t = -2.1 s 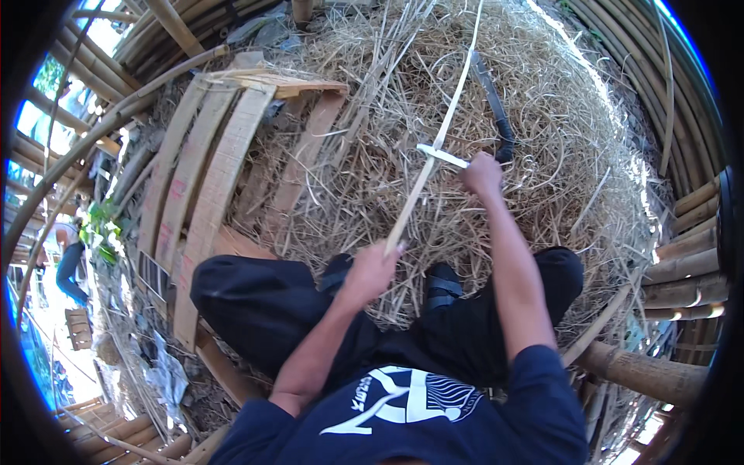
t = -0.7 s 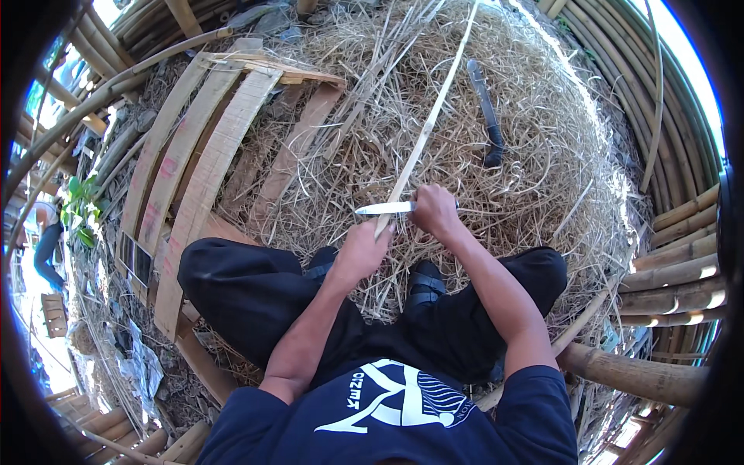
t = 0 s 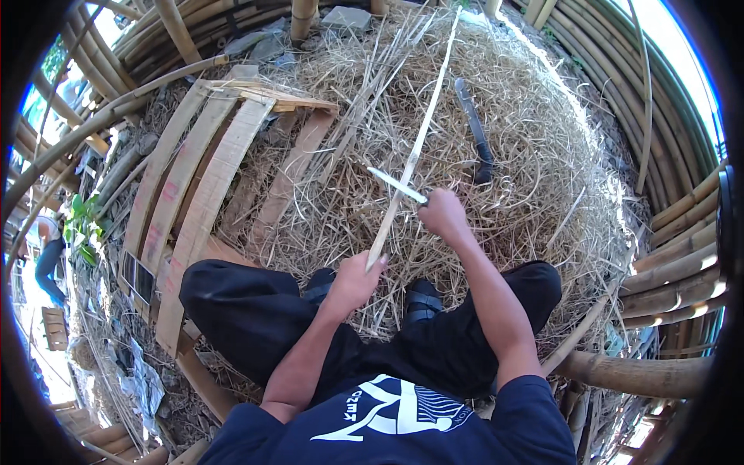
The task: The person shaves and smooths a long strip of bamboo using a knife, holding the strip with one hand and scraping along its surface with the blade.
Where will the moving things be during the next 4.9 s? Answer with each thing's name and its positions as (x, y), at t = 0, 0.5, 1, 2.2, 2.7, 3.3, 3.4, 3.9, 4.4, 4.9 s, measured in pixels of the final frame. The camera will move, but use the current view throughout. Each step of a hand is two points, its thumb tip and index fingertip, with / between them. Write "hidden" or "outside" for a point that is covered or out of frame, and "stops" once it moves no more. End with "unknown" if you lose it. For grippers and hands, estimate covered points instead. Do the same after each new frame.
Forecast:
long pale bamboo strip: (421, 138) (425, 135) (440, 127) (427, 161) (428, 167) (432, 159) (430, 157) (436, 155) stops
small knife with shiny blade: (403, 188) (419, 203) (419, 189) (395, 197) (402, 224) (403, 236) (403, 235) (443, 191) (415, 210) (431, 191)
left hand: (384, 258)/(379, 268) (391, 257)/(384, 261) (398, 256)/(390, 262) (398, 248)/(398, 253) (402, 242)/(400, 256) (403, 244)/(399, 250) (402, 243)/(398, 249) (402, 245)/(397, 253) (408, 243)/(400, 255) (408, 249)/(403, 264)
right hand: (425, 204)/(432, 206) (409, 183)/(405, 198) (403, 181)/(405, 189) (399, 209)/(409, 220) (417, 238)/(427, 238) (418, 244)/(429, 243) (417, 240)/(429, 240) (449, 206)/(456, 208) (429, 225)/(438, 226) (442, 209)/(450, 210)

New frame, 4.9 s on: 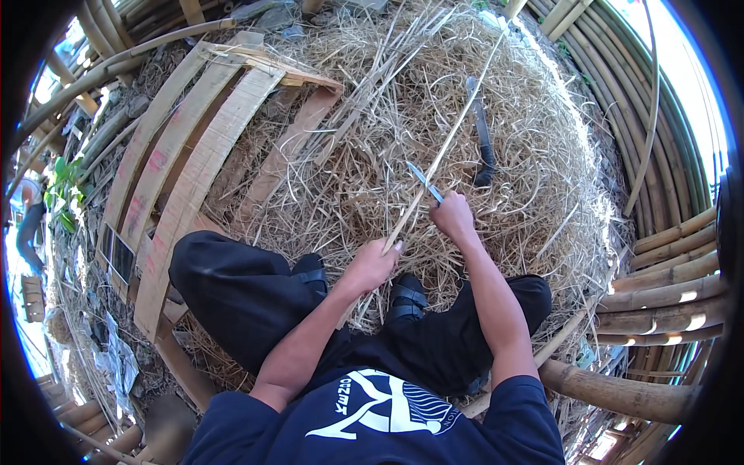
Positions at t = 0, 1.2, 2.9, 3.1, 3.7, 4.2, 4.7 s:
long pale bamboo strip: (444, 148) (455, 159) (438, 146) (442, 152) (442, 146) (455, 140) (459, 142)
small knife with shiny blade: (428, 186) (435, 180) (427, 148) (429, 155) (426, 150) (438, 140) (442, 141)
left hand: (402, 244)/(395, 259) (405, 254)/(397, 269) (401, 246)/(395, 262) (407, 241)/(409, 259) (403, 191)/(386, 183) unknown
right hand: (437, 206)/(445, 208) (458, 196)/(460, 195) (444, 161)/(449, 164) (438, 172)/(447, 181) (423, 163)/(432, 180) (434, 157)/(442, 176) (443, 157)/(450, 176)

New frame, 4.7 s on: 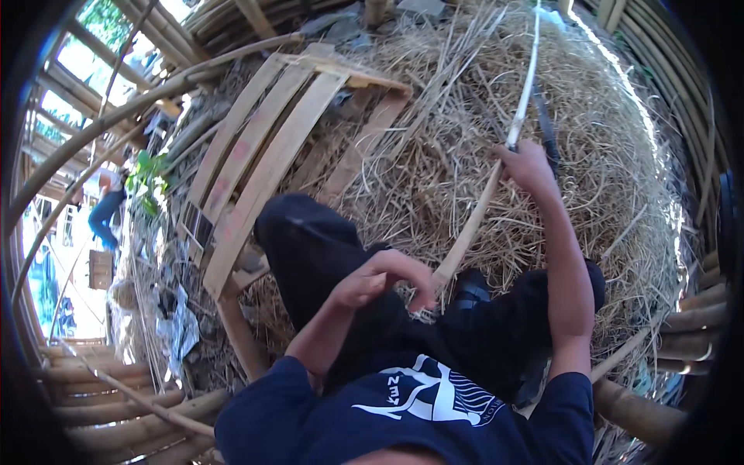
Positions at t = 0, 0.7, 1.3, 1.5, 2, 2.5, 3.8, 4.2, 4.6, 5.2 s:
long pale bamboo strip: (514, 133) (525, 136) (511, 132) (492, 139) (484, 155) (469, 166) (470, 145) (489, 132) (501, 132) (486, 145)
small knife with shiny blade: (498, 133) (513, 129) (494, 124) (467, 134) (456, 160) (450, 200) (460, 151) (480, 126) (497, 114) (474, 139)
left hand: (363, 280)/(419, 295) (291, 160)/(287, 150) (362, 166)/(343, 130) (433, 204)/(424, 172) (459, 222)/(460, 228) (447, 217)/(445, 224) (329, 301)/(384, 298) (370, 225)/(396, 223) (428, 197)/(424, 199) (448, 233)/(450, 222)
right hand: (499, 147)/(509, 167) (512, 143)/(520, 164) (496, 144)/(506, 162) (475, 156)/(486, 172) (460, 174)/(480, 195) (464, 214)/(480, 213) (457, 166)/(458, 174) (471, 149)/(478, 165) (491, 140)/(499, 157) (476, 155)/(488, 171)

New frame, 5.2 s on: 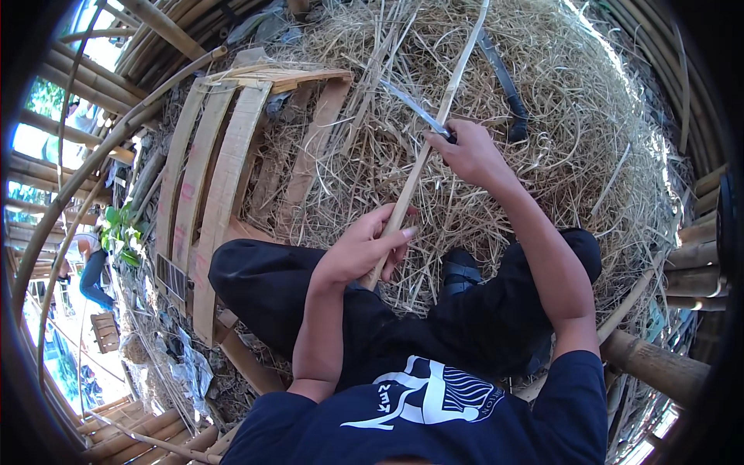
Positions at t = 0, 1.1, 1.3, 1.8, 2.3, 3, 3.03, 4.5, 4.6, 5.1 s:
long pale bamboo strip: (439, 122) (439, 141) (441, 132) (441, 128) (448, 118) (454, 111) (449, 114) (480, 127) (476, 138) (443, 164)
small knife with shiny blade: (425, 116) (417, 192) (424, 187) (454, 185) (439, 184) (526, 122) (532, 117) (465, 165) (458, 168) (421, 202)
left hand: (414, 233)/(416, 217) (421, 214)/(410, 222) (423, 210)/(412, 221) (426, 206)/(418, 217) (428, 208)/(417, 214) (410, 228)/(402, 233) (404, 237)/(395, 241) (474, 214)/(465, 228) (467, 214)/(460, 226) (431, 209)/(426, 206)
right hand: (430, 135)/(448, 148) (450, 201)/(455, 198) (444, 196)/(461, 195) (446, 193)/(468, 199) (453, 182)/(465, 190) (524, 137)/(529, 144) (538, 133)/(546, 141) (468, 171)/(487, 175) (465, 176)/(483, 175) (464, 188)/(461, 176)

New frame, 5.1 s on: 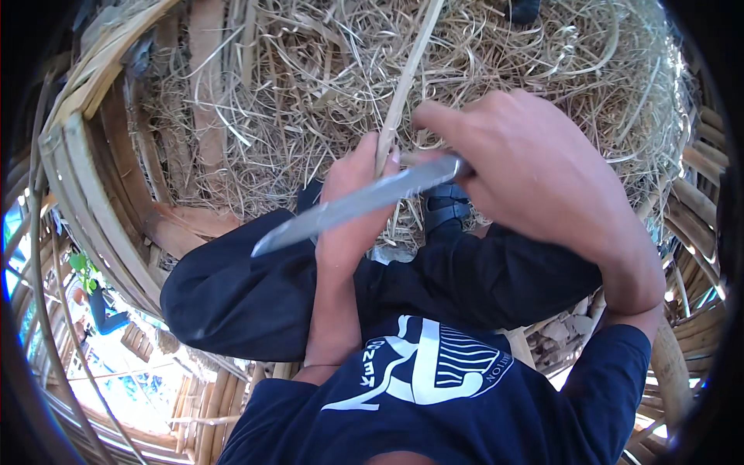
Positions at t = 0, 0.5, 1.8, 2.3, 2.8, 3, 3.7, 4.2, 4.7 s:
long pale bamboo strip: (408, 74) (406, 99) (453, 43) (465, 23) (499, 50) (514, 91) (563, 140) (510, 94) (432, 196)
small knife with shiny blade: (384, 194) (410, 210) (519, 171) (580, 280) (532, 145) (457, 148) (495, 125) (498, 42) outside
left hand: (400, 157)/(391, 148) (397, 159)/(390, 159) (422, 149)/(414, 125) (413, 145)/(418, 130) (435, 181)/(440, 154) (430, 218)/(443, 175) (453, 249)/(453, 235) (442, 281)/(425, 281) (368, 374)/(357, 363)
right hand: (458, 158)/(451, 129) (479, 175)/(474, 145) (534, 210)/(570, 198) (559, 327)/(607, 279) (527, 167)/(552, 155) (480, 174)/(514, 166) (512, 157)/(548, 162) (516, 94)/(526, 103) outside/(462, 45)

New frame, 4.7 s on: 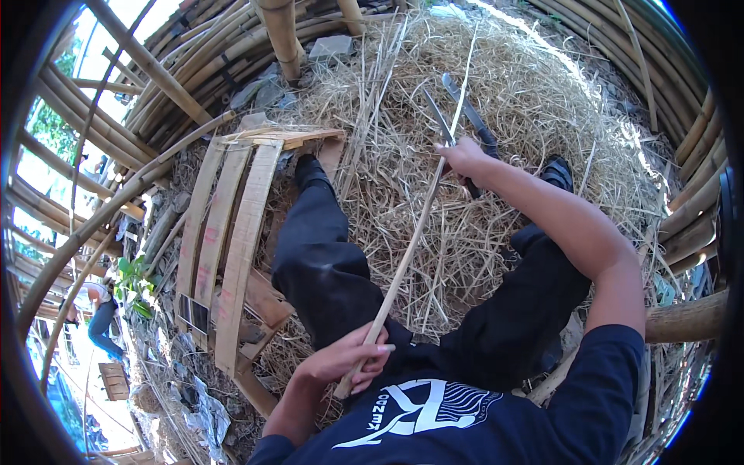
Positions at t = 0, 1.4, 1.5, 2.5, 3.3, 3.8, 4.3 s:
small knife with shiny blade: (444, 128) (428, 201) (438, 203) (439, 208) (436, 203) (490, 111) (425, 193)
left hand: (389, 345)/(380, 345) (439, 238)/(441, 240) (438, 234)/(444, 237) (433, 234)/(427, 253) (422, 243)/(416, 264) (415, 255)/(409, 273) (408, 256)/(400, 265)
right hand: (434, 148)/(445, 167) (445, 220)/(465, 222) (446, 217)/(466, 219) (460, 201)/(465, 204) (460, 209)/(470, 210) (501, 132)/(508, 135) (455, 199)/(465, 198)

